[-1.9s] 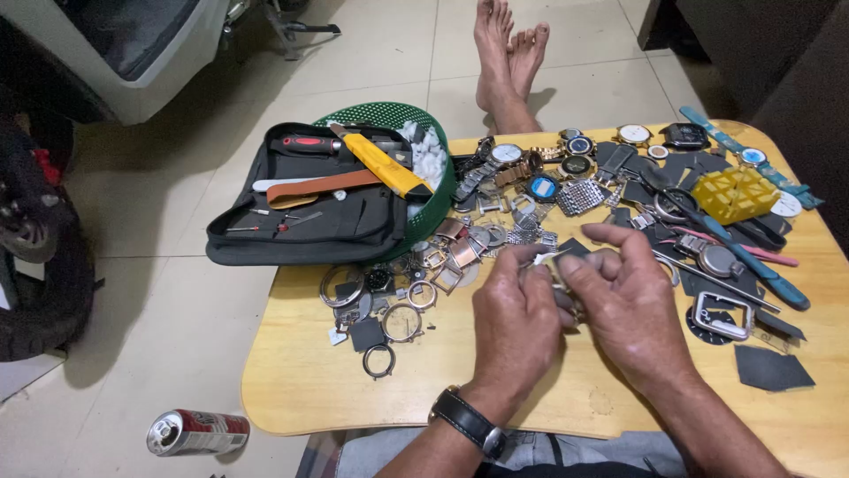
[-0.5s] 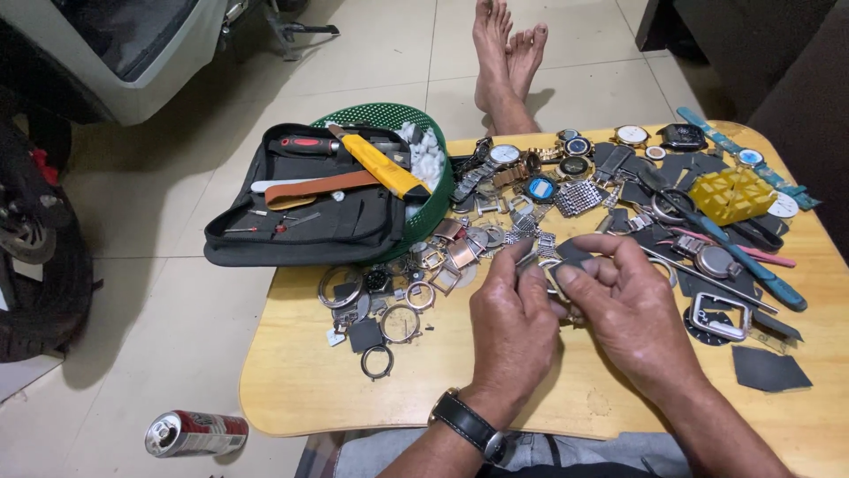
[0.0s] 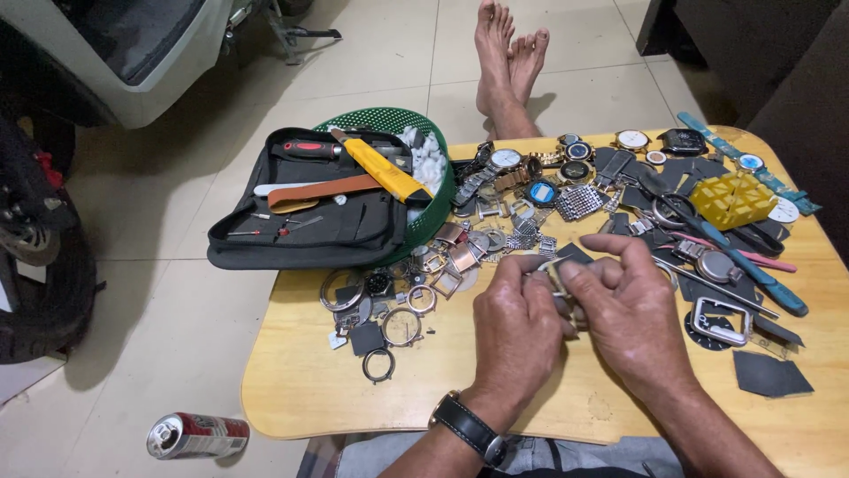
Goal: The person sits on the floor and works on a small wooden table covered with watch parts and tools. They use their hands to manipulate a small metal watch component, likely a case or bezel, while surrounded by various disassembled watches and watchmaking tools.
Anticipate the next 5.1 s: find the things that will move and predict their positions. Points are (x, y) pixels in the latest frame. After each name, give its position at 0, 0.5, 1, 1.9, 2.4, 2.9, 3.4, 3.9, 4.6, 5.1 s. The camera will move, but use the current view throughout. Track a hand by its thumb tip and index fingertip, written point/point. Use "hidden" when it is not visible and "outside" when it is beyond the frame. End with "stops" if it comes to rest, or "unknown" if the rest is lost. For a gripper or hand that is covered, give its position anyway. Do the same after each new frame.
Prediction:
silver round watch case: (557, 280) (561, 285) (555, 286) (561, 285) (560, 285) (555, 292) (559, 285) (572, 275) (575, 291) (576, 294)
small dark sandpaper piece: (562, 272) (568, 263) (562, 279) (568, 271) (571, 271) (566, 279) (571, 274) (588, 262) (581, 277) (577, 284)
left hand: (540, 283)/(550, 267) (550, 285)/(560, 265) (540, 275)/(532, 245) (546, 283)/(559, 264) (550, 288)/(561, 261) (539, 273)/(541, 267) (548, 280)/(552, 260) (592, 299)/(576, 260) (562, 277)/(560, 314) (562, 278)/(564, 310)
right hand: (571, 275)/(584, 241) (575, 263)/(591, 244) (570, 279)/(583, 245) (575, 270)/(587, 249) (584, 267)/(594, 248) (571, 285)/(574, 249) (576, 275)/(585, 251) (606, 261)/(596, 244) (590, 269)/(593, 249) (587, 272)/(586, 248)

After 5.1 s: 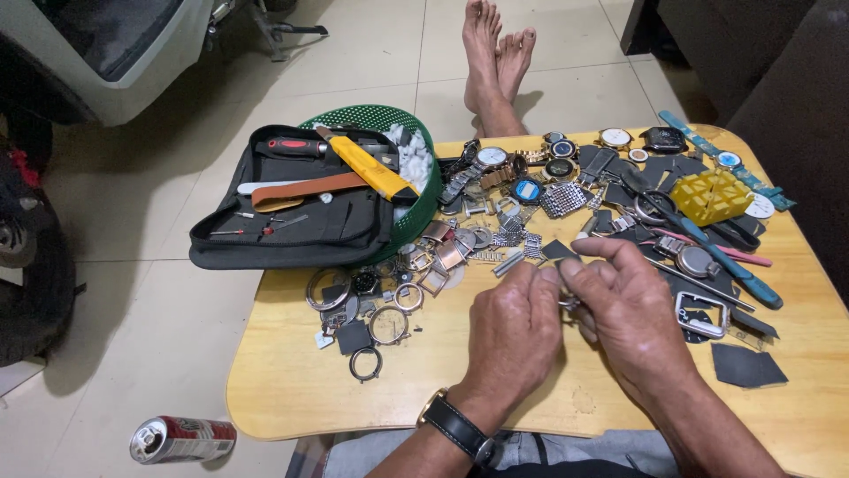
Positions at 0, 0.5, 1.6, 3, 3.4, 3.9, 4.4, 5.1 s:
right hand: (574, 269)/(574, 246) (575, 266)/(586, 259) (572, 280)/(578, 274) (582, 263)/(591, 248) (573, 269)/(581, 250) (573, 264)/(566, 254) (580, 267)/(581, 250) (577, 261)/(588, 249)

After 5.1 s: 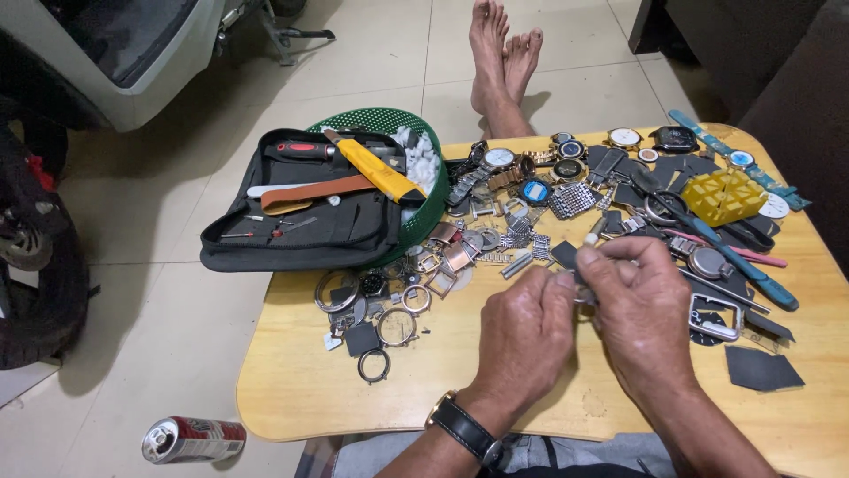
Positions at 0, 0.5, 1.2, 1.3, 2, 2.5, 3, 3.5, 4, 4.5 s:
silver round watch case: (577, 289) (574, 282) (571, 281) (566, 281) (553, 278) (551, 278) (563, 291) (552, 281) (567, 284) (559, 285)
small dark sandpaper piece: (582, 274) (586, 275) (587, 271) (577, 279) (572, 285) (573, 293) (580, 276) (568, 284) (579, 276) (572, 290)
left hand: (566, 280)/(562, 316) (561, 277)/(563, 307) (561, 283)/(561, 262) (557, 281)/(563, 264) (546, 275)/(548, 265) (542, 272)/(544, 269) (552, 281)/(557, 276) (543, 273)/(542, 264) (559, 284)/(561, 274) (547, 277)/(547, 258)
right hand: (586, 261)/(597, 249) (589, 262)/(596, 239) (593, 257)/(600, 246) (582, 268)/(580, 259) (579, 278)/(585, 244) (575, 282)/(566, 259) (582, 276)/(589, 241) (570, 281)/(578, 250) (585, 266)/(603, 241) (577, 284)/(588, 245)

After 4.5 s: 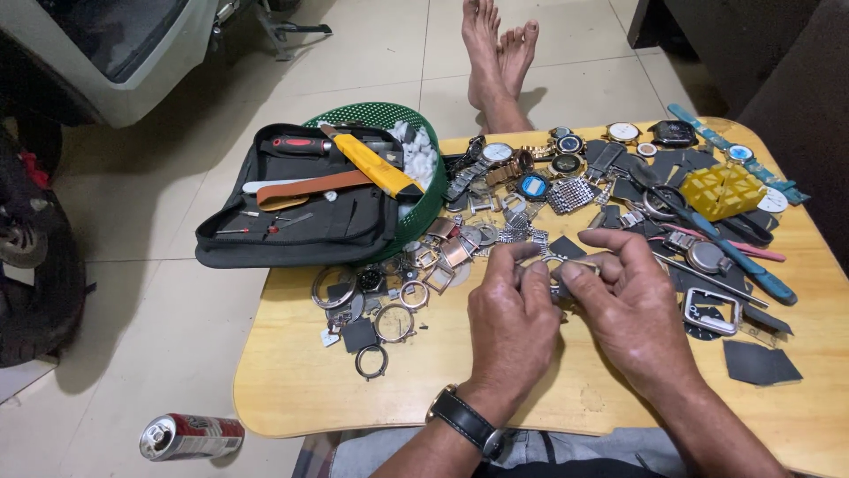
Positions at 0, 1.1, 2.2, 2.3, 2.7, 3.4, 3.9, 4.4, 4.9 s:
silver round watch case: (553, 279) (552, 281) (574, 272) (577, 274) (547, 265) (550, 272) stops
small dark sandpaper piece: (566, 284) (561, 277) (577, 261) (585, 261) (563, 277) (564, 285) (563, 283) (560, 288) (573, 272)
left hand: (540, 271)/(541, 252) (540, 267)/(543, 261) (562, 281)/(561, 250) (584, 290)/(585, 280) (540, 266)/(551, 259) (544, 268)/(552, 266) (546, 273)/(555, 265) (538, 270)/(534, 242) (550, 287)/(554, 256)
right hand: (571, 278)/(582, 239) (566, 269)/(582, 242) (586, 257)/(581, 239) (596, 254)/(587, 237) (571, 264)/(571, 248) (570, 273)/(578, 239) (571, 271)/(579, 244) (566, 277)/(580, 244) (578, 263)/(590, 244)

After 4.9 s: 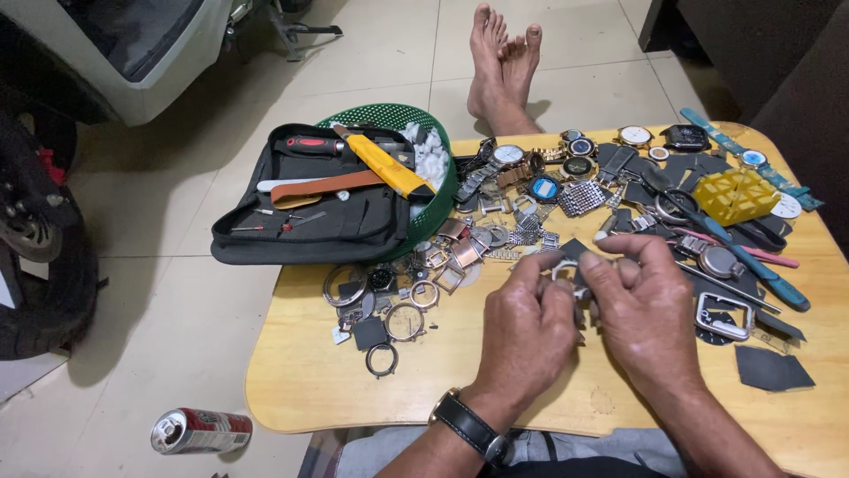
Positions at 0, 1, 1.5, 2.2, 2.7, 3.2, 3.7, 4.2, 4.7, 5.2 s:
silver round watch case: (566, 278) hidden hidden hidden hidden hidden (490, 283) stops
small dark sandpaper piece: (582, 275) (582, 280) (577, 281) (576, 281) (583, 279) (596, 298) (576, 279) (579, 265) (591, 270) (598, 269)
silver metal watch band piece: (528, 230) (528, 230) hidden hidden hidden hidden (563, 288) (571, 287) (577, 288) (585, 284)
left hand: (560, 290)/(564, 259) (487, 254)/(494, 250) (532, 232)/(520, 216) (498, 194)/(498, 193) (547, 236)/(544, 226) (533, 209)/(527, 210) (562, 267)/(557, 269) (565, 294)/(552, 231) (578, 305)/(567, 266) (571, 303)/(581, 315)
right hand: (588, 266)/(601, 247) (586, 268)/(595, 252) (580, 271)/(588, 255) (579, 273)/(589, 253) (588, 271)/(597, 250) (601, 285)/(612, 248) (578, 282)/(576, 252) (581, 274)/(579, 246) (590, 277)/(602, 242) (597, 268)/(610, 243)

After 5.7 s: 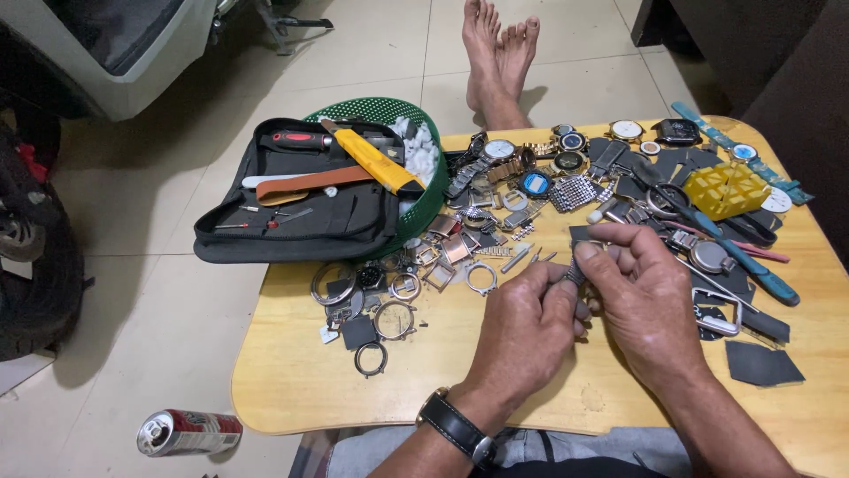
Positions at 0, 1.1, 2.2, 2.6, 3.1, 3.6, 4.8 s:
small dark sandpaper piece: (582, 259) (565, 271) hidden hidden hidden hidden hidden
silver metal watch band piece: (573, 276) (562, 281) (565, 265) (576, 259) (562, 267) (566, 269) (566, 273)
left hand: (571, 293)/(584, 296) (555, 261)/(566, 279) (557, 263)/(568, 281) (545, 258)/(555, 292) (547, 260)/(555, 292) stops
right hand: (586, 257)/(588, 235) (564, 261)/(572, 230) (570, 256)/(585, 233) (565, 265)/(583, 227) (579, 255)/(595, 227) (579, 247)/(591, 226) (575, 246)/(591, 227)

